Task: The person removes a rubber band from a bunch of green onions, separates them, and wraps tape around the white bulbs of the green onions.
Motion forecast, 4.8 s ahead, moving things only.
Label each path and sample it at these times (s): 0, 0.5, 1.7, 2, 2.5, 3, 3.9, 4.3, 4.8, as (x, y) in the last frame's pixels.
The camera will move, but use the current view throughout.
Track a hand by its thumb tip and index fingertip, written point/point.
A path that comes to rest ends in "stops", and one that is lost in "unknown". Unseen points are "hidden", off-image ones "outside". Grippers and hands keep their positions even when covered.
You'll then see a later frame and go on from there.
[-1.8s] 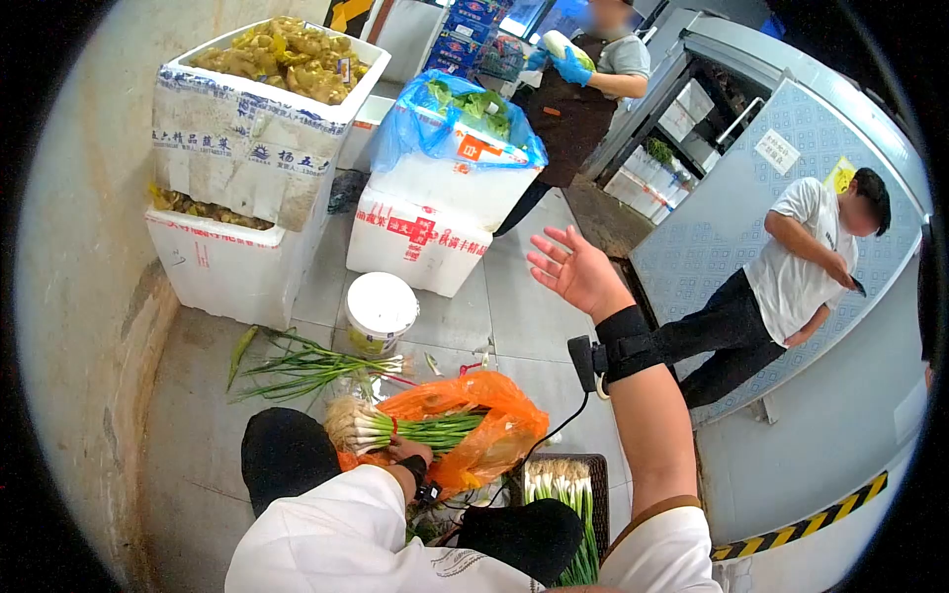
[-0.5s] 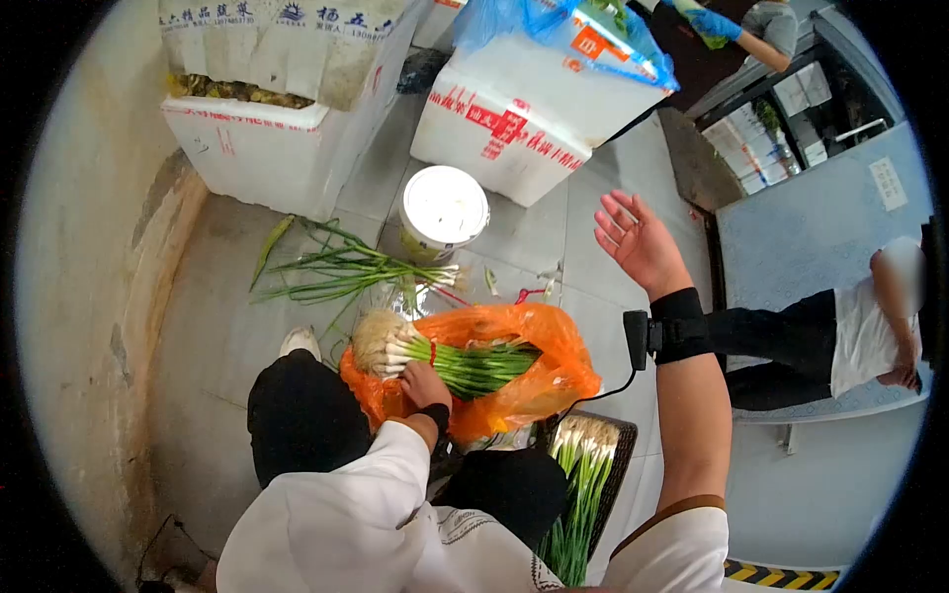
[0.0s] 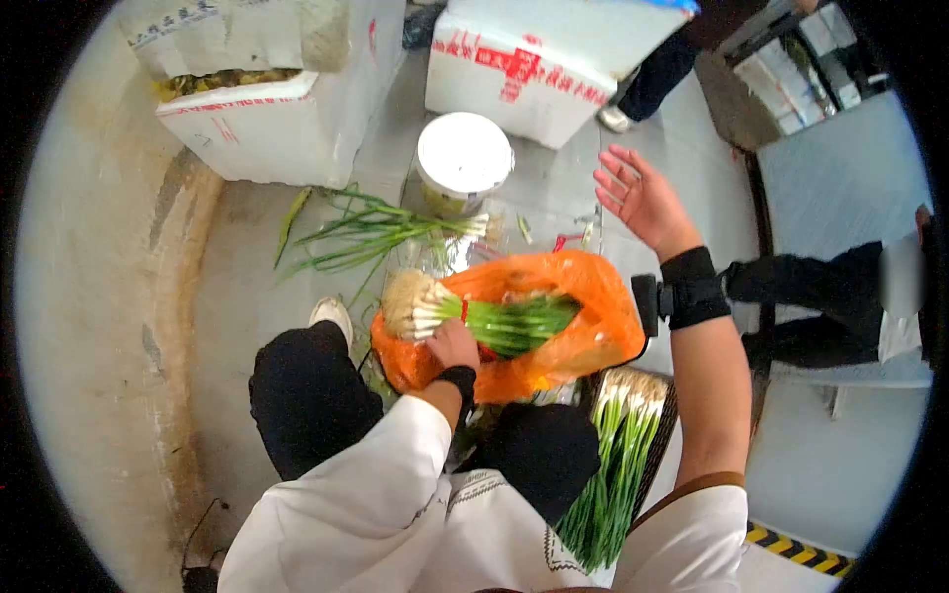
large bunch of green onions: (472, 316) (481, 316) (517, 290) (509, 293) (505, 288) (511, 270) (470, 264) (464, 253) (464, 254)
red band: (464, 311) (471, 301) (485, 274) (476, 275) (481, 269) (485, 259) (485, 263) (511, 257) (518, 261)
left hand: (461, 310)/(459, 314) (465, 303)/(453, 307) (492, 274)/(486, 252) (484, 274)/(480, 260) (483, 279)/(484, 268) (493, 270)/(495, 248) (469, 298)/(471, 275) (485, 284)/(485, 269) (490, 282)/(484, 270)
right hand: (636, 135)/(613, 134) (547, 313)/(547, 291) (522, 321)/(521, 276) (511, 300)/(510, 272) (503, 283)/(497, 265) (504, 278)/(500, 252) (486, 266)/(482, 268) (500, 265)/(499, 253) (513, 267)/(503, 260)

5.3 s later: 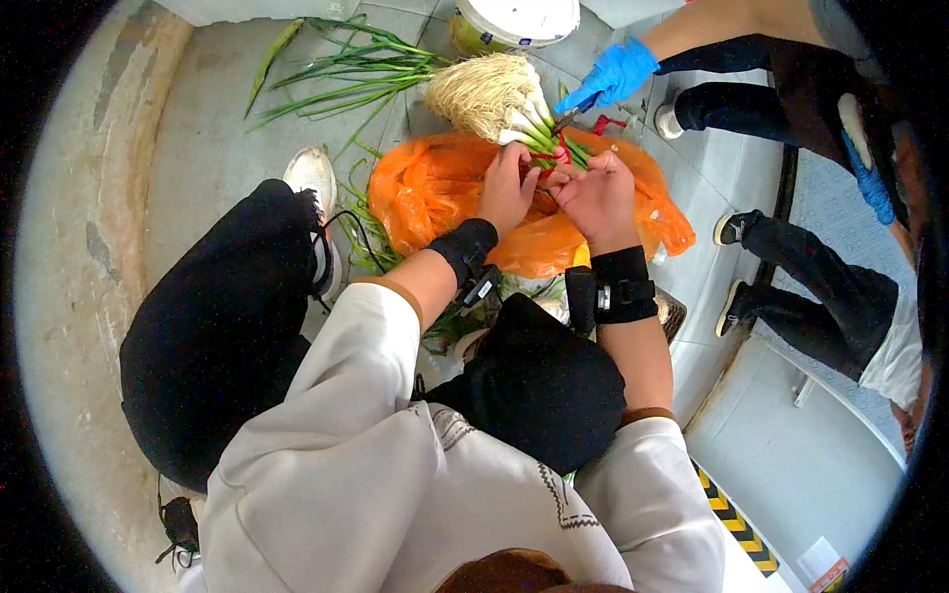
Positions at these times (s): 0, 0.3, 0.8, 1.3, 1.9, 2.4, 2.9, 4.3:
large bunch of green onions: (525, 125) (524, 120) (525, 128) (535, 158) (630, 160) (642, 125) stops
red band: (560, 153) (560, 151) (551, 167) (565, 106) stops
single green onion with long roots: hidden hidden hidden hidden hidden (550, 134) (610, 94) (602, 88)
left hand: (538, 165)/(526, 152) (541, 164)/(527, 153) (528, 145)/(518, 150) (489, 187)/(485, 175) (478, 113)/(472, 116) (461, 65)/(462, 58) (594, 46)/(602, 23) (607, 37)/(619, 30)
right hand: (593, 152)/(575, 144) (591, 151)/(577, 145) (614, 131)/(609, 135) (587, 189)/(593, 169) (520, 156)/(528, 142) (533, 141)/(536, 129) (600, 106)/(594, 86) (630, 64)/(635, 39)

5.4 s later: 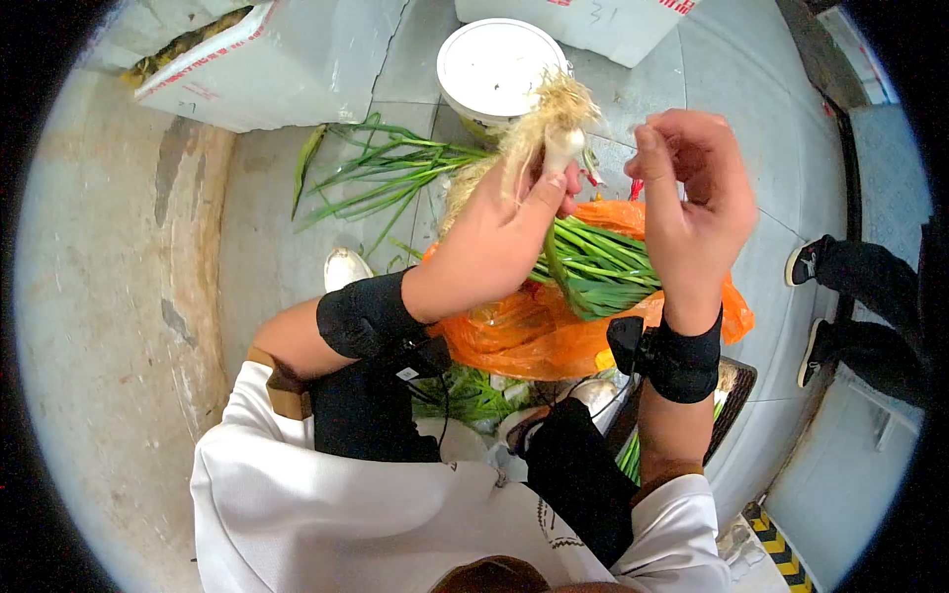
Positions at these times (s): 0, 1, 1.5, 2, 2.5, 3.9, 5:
single green onion with long roots: (552, 208) (536, 207) (534, 199) (540, 200) (561, 147) (501, 112) (575, 260)
left hand: (564, 171)/(567, 133) (520, 125)/(553, 114) (522, 133)/(522, 107) (520, 142)/(518, 119) (495, 141)/(477, 132) (371, 127)/(364, 117) (493, 228)/(488, 218)
right hand: (633, 138)/(649, 130) (552, 161)/(569, 127) (560, 152)/(566, 128) (528, 159)/(555, 125) (521, 124)/(536, 88) (387, 130)/(390, 106) (515, 244)/(516, 227)

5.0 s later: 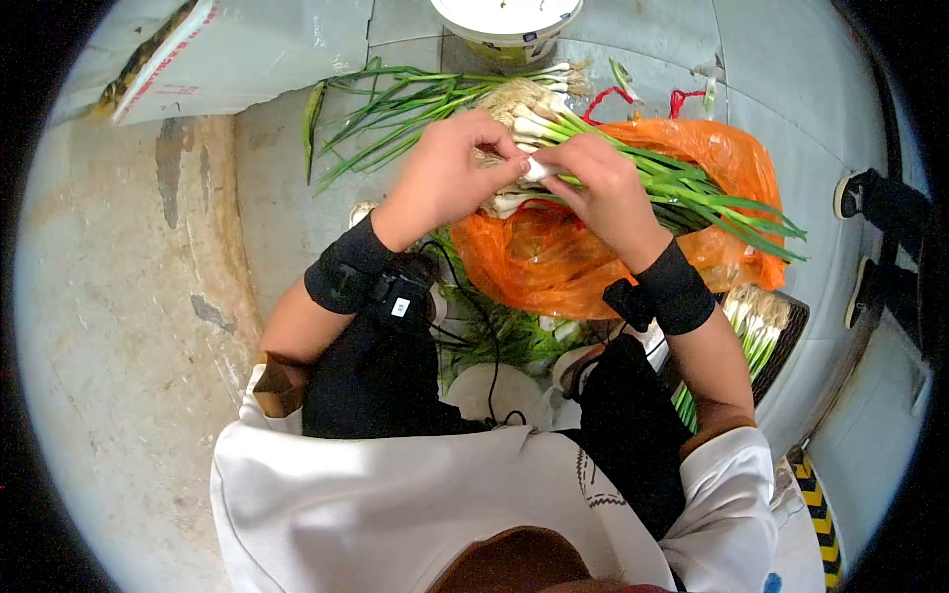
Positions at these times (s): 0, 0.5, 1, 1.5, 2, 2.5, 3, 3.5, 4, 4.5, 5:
single green onion with long roots: (623, 190) (625, 197) (630, 198) (638, 203) (639, 205) (638, 204) (638, 202) (659, 164) hidden hidden hidden
small bunch of thin green onions: (452, 92) (452, 92) (449, 94) (465, 89) (470, 85) (477, 89) (476, 92) (451, 91) hidden hidden hidden
left hand: (521, 159)/(514, 148) (483, 119)/(490, 123) (456, 100)/(451, 98) (486, 87)/(498, 72) (488, 91)/(499, 71) (489, 91)/(506, 73) (502, 83)/(497, 79) (470, 110)/(483, 89) unknown
right hand: (550, 176)/(548, 156) (550, 189)/(546, 167) (556, 192)/(553, 168) (554, 201)/(550, 181) (553, 207)/(549, 187) unknown

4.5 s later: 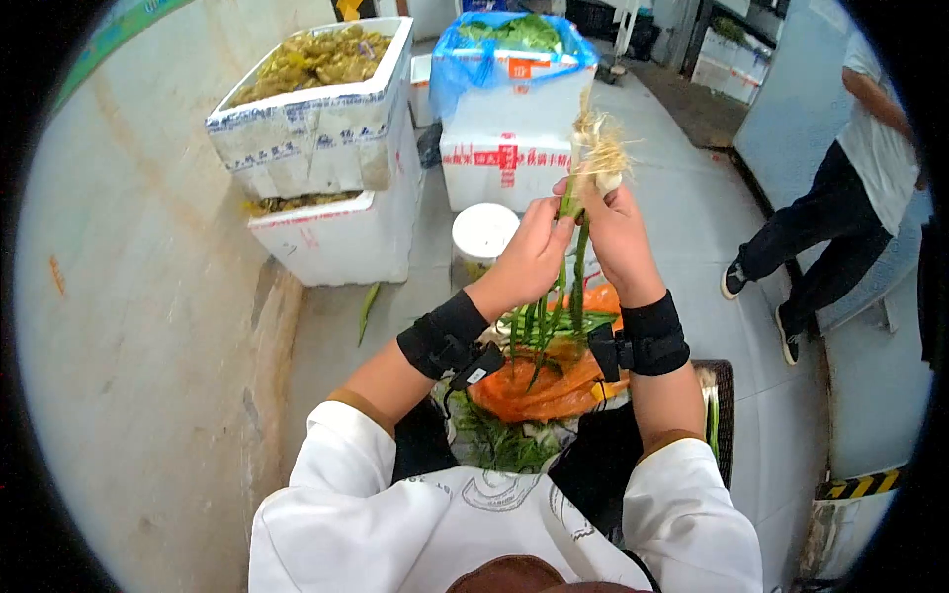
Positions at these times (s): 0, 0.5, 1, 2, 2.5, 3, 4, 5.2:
single green onion with long roots: (587, 222) (555, 250) (547, 245) (547, 247) (565, 248) (550, 234) (538, 224) (542, 244)
small bunch of thin green onions: (560, 225) (532, 251) (525, 242) (505, 216) (495, 208) (496, 211) (519, 223) (520, 243)
left hand: (565, 215)/(565, 189) (546, 238)/(554, 211) (536, 222)/(540, 190) (507, 190)/(511, 167) (496, 191)/(499, 181) (493, 187)/(502, 164) (525, 203)/(534, 177) (547, 229)/(554, 203)
right hand: (578, 172)/(564, 176) (545, 204)/(530, 197) (537, 202)/(534, 209) (509, 224)/(509, 199) (522, 217)/(528, 206) (508, 206)/(511, 199) (523, 192)/(520, 174) (506, 204)/(510, 187)

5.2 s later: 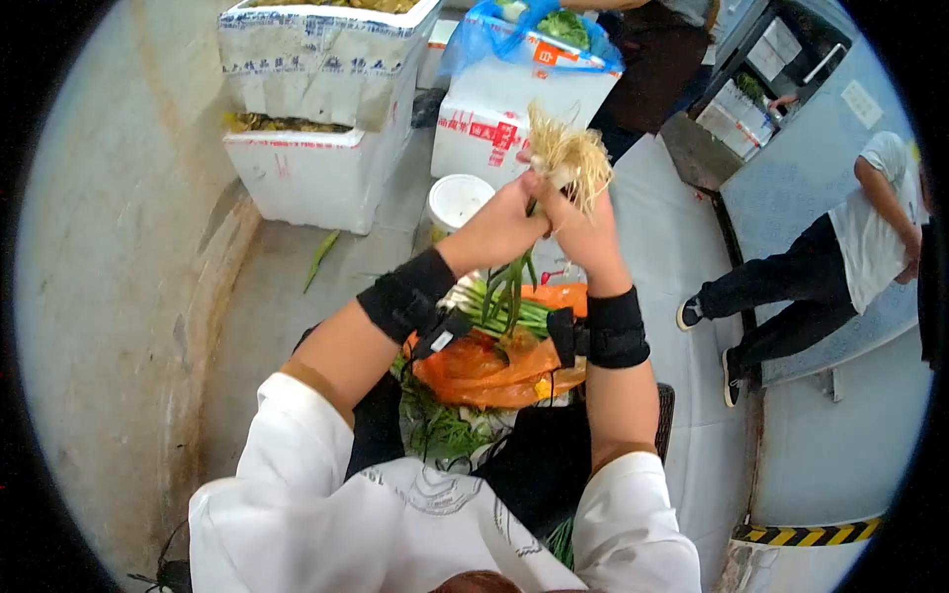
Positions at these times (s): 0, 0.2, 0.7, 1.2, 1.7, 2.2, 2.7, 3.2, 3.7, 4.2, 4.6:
single green onion with long roots: (552, 215) (547, 201) (535, 212) (462, 179) (506, 209) (553, 182) (577, 195) (582, 188) (547, 192) (540, 209) (460, 177)
small bunch of thin green onions: (531, 208) (531, 197) (519, 206) (455, 178) (496, 207) (543, 179) (562, 196) (570, 184) (538, 191) (535, 208) (458, 181)
left hand: (559, 202)/(570, 179) (556, 202)/(562, 183) (551, 199)/(561, 192) (471, 116)/(476, 139) (536, 175)/(542, 149) (564, 152)/(570, 151) (587, 177)/(589, 162) (578, 177)/(571, 167) (552, 178)/(555, 139) (548, 189)/(552, 181) (461, 128)/(459, 127)
right hand: (532, 162)/(536, 148) (527, 164)/(531, 145) (518, 176)/(524, 158) (532, 199)/(544, 146) (482, 164)/(518, 118) (570, 135)/(582, 116) (602, 170)/(603, 138) (591, 172)/(592, 134) (562, 156)/(558, 145) (536, 159)/(536, 135) (542, 202)/(537, 183)

